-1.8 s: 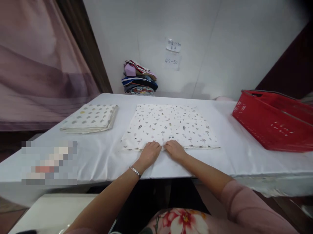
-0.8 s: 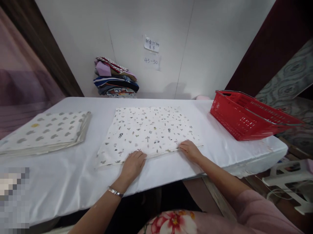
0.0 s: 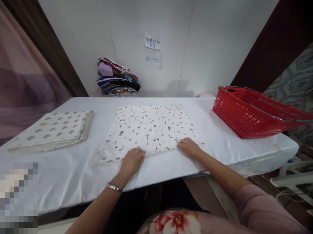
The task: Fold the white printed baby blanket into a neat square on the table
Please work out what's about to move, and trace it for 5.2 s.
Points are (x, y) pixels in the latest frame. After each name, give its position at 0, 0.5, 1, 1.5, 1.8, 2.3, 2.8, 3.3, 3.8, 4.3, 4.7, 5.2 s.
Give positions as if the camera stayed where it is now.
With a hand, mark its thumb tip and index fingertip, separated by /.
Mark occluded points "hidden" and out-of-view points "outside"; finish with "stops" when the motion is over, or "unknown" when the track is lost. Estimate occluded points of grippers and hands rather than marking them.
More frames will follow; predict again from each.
left hand: (143, 156)/(145, 154) (143, 156)/(145, 154) (143, 156)/(145, 154) (143, 156)/(145, 153) (143, 156)/(145, 154) (143, 156)/(145, 154) (143, 156)/(145, 154) (143, 156)/(145, 154) (157, 151)/(161, 149) (178, 148)/(179, 148) stops
right hand: (180, 147)/(178, 148) (180, 144)/(178, 145) (180, 144)/(178, 145) (180, 146)/(177, 147) (180, 146)/(178, 148) (181, 145)/(180, 146) (182, 148)/(180, 149) (183, 147)/(178, 145) (184, 148)/(179, 145) (191, 148)/(187, 146) (206, 141)/(205, 144) (201, 141)/(206, 144)

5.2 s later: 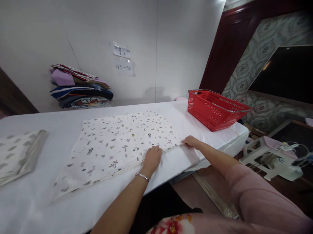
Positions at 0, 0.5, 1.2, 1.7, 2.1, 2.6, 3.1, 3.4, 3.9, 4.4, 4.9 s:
right hand: (181, 141)/(185, 144) (181, 141)/(184, 143) (184, 143)/(185, 144) (182, 143)/(181, 144) (175, 146)/(176, 149) stops

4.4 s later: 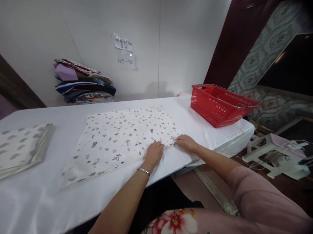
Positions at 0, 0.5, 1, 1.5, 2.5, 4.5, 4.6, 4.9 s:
white printed baby blanket: (129, 134) (128, 134) (129, 134) (129, 134) (128, 134) (140, 137) (139, 134) (134, 133)
left hand: (162, 149)/(164, 148) (162, 149)/(164, 148) (162, 149)/(164, 148) (162, 149)/(164, 146) (164, 149)/(167, 148) (166, 157)/(167, 155) (157, 161)/(157, 159) (120, 175)/(122, 170)

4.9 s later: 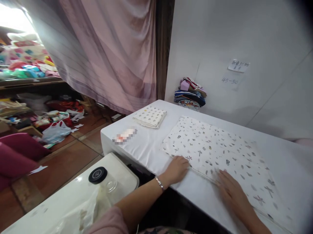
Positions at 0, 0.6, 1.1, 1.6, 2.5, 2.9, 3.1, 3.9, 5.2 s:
white printed baby blanket: (214, 148) (209, 147) (207, 147) (206, 149) (205, 144) (203, 144) (202, 144) (204, 144) (210, 143)
left hand: (188, 170)/(190, 167) (164, 147)/(161, 147) (160, 146)/(160, 143) (160, 147)/(160, 142) (160, 145)/(160, 142) stops
right hand: (219, 185)/(218, 174) (188, 176)/(188, 163) (188, 176)/(188, 163) (170, 154)/(172, 144) (185, 141)/(188, 135) (202, 143)/(208, 140) (203, 142)/(208, 140) (161, 154)/(160, 143) (177, 146)/(178, 146)

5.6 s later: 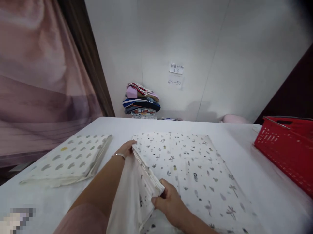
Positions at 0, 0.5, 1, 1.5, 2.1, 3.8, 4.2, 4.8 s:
white printed baby blanket: (183, 172) (203, 171) (206, 171) (209, 172) (211, 173) (174, 187) (171, 183) (173, 186)
left hand: (140, 141)/(138, 142) (203, 126)/(199, 126) (181, 161)/(179, 156) (201, 227)/(198, 202) (189, 215)/(194, 199) (126, 184)/(129, 176) (126, 184)/(129, 177) (126, 192)/(129, 178)
right hand: (154, 201)/(157, 195) (236, 195)/(231, 183) (241, 196)/(238, 196) (247, 199)/(248, 203) (255, 211)/(264, 225) (218, 193)/(216, 193) (215, 158)/(214, 158) (212, 156)/(213, 154)

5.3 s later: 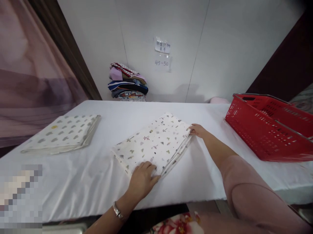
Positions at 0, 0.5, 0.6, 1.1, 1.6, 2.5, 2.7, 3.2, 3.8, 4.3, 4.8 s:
left hand: (158, 176)/(157, 170) (155, 175)/(157, 167) (153, 176)/(158, 166) (152, 176)/(162, 163) (153, 170)/(159, 162) (155, 179)/(162, 169) (160, 177)/(164, 168) (180, 157)/(175, 152) (172, 157)/(175, 151) (169, 162)/(174, 157) (157, 179)/(162, 173)
right hand: (189, 128)/(191, 125) (186, 130)/(194, 125) (187, 130)/(194, 124) (188, 128)/(195, 123) (189, 128)/(196, 123) (190, 133)/(197, 125) (191, 130)/(197, 124) (192, 126)/(197, 121) (192, 128)/(197, 122) (193, 132)/(196, 124) (194, 132)/(195, 126)

